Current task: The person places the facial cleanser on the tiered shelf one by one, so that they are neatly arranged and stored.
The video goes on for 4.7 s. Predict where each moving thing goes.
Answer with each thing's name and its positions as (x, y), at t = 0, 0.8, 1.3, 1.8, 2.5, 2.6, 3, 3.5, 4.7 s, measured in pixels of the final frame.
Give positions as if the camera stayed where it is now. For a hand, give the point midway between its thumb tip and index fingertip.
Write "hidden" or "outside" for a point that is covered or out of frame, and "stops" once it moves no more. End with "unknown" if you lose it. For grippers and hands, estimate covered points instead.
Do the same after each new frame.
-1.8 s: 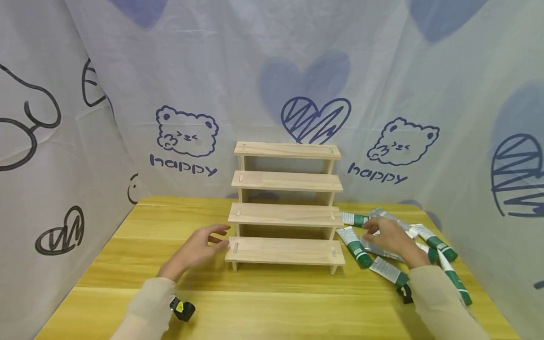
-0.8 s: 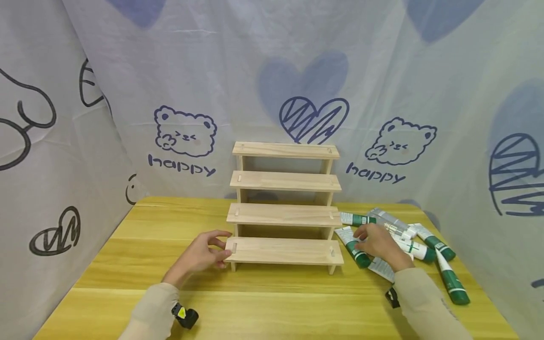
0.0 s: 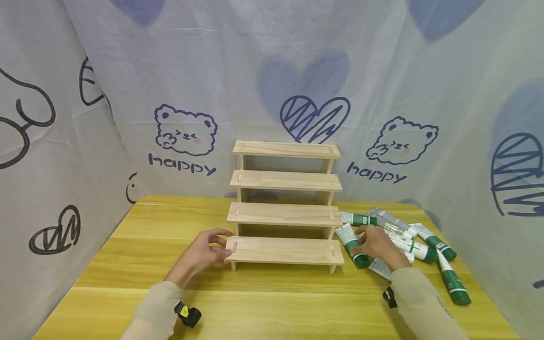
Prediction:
white and green cleanser tube: (352, 245) (349, 243) (353, 236) (355, 229) (358, 216) (359, 214) (363, 202) (365, 189) (342, 159)
right hand: (348, 240) (344, 244) (348, 237) (350, 229) (353, 218) (355, 216) (357, 203) (359, 192) (340, 164)

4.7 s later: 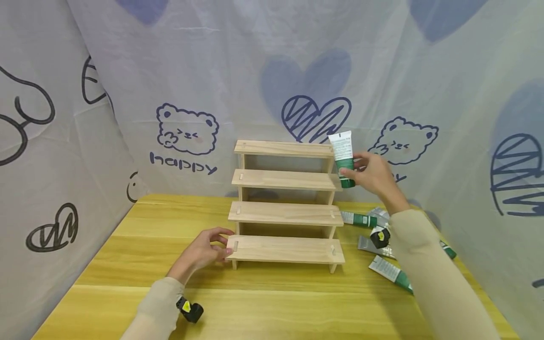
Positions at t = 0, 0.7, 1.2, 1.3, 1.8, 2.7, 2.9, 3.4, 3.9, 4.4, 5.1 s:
white and green cleanser tube: (343, 159) (333, 146) (319, 137) (315, 135) (305, 129) (286, 126) (282, 126) (278, 125) (274, 126) stops
right hand: (341, 163) (329, 153) (316, 144) (313, 142) (302, 137) (283, 133) (280, 133) (276, 132) (273, 133) (273, 133) (282, 132)

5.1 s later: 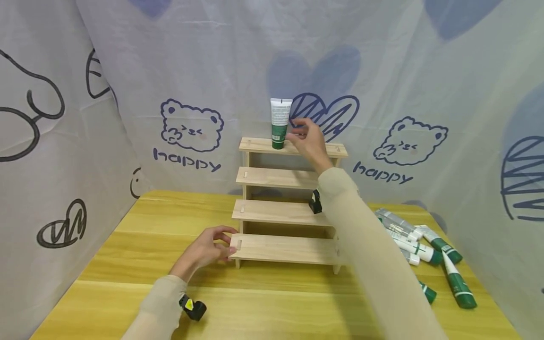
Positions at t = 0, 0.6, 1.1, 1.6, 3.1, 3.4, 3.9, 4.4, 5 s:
white and green cleanser tube: (426, 292) (426, 292) (426, 292) (426, 292) (426, 292) (426, 292) (426, 292) (426, 292) (410, 286)
right hand: (288, 130) (305, 144) (322, 166) (344, 191) (388, 248) (391, 254) (396, 259) (398, 265) (395, 270)

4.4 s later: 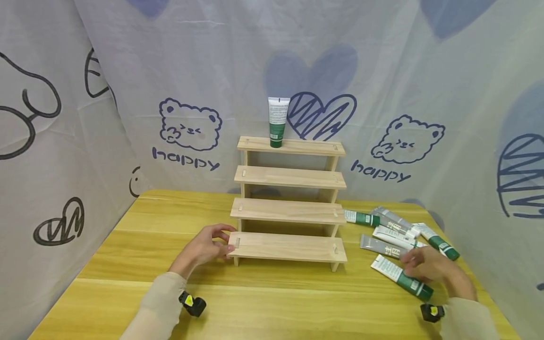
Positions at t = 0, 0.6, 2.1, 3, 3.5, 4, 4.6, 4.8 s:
white and green cleanser tube: (402, 278) (400, 277) (400, 276) (398, 252) (396, 236) (382, 218) (372, 196) (369, 189)
right hand: (395, 263) (393, 267) (391, 266) (389, 246) (386, 230) (372, 212) (364, 189) (363, 183)

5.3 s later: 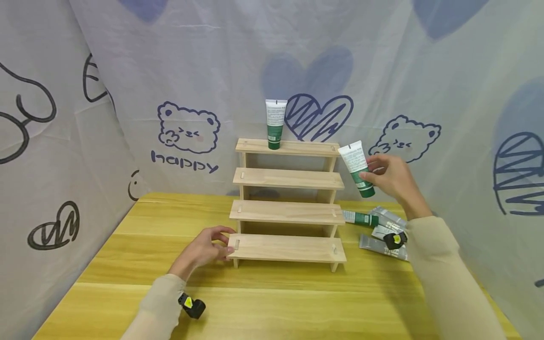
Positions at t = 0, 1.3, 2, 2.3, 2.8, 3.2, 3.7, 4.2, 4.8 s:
white and green cleanser tube: (359, 170) (341, 139) (327, 129) (321, 127) (318, 127) (314, 126) stops
right hand: (355, 169) (340, 141) (327, 131) (321, 130) (318, 130) stops

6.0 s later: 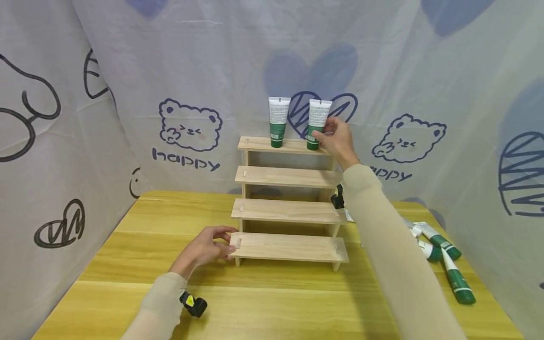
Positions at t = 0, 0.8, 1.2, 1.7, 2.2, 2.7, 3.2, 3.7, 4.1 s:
right hand: (314, 131) (326, 132) (341, 146) (358, 169) (380, 196) (396, 218) (404, 232) (406, 238) (404, 241)

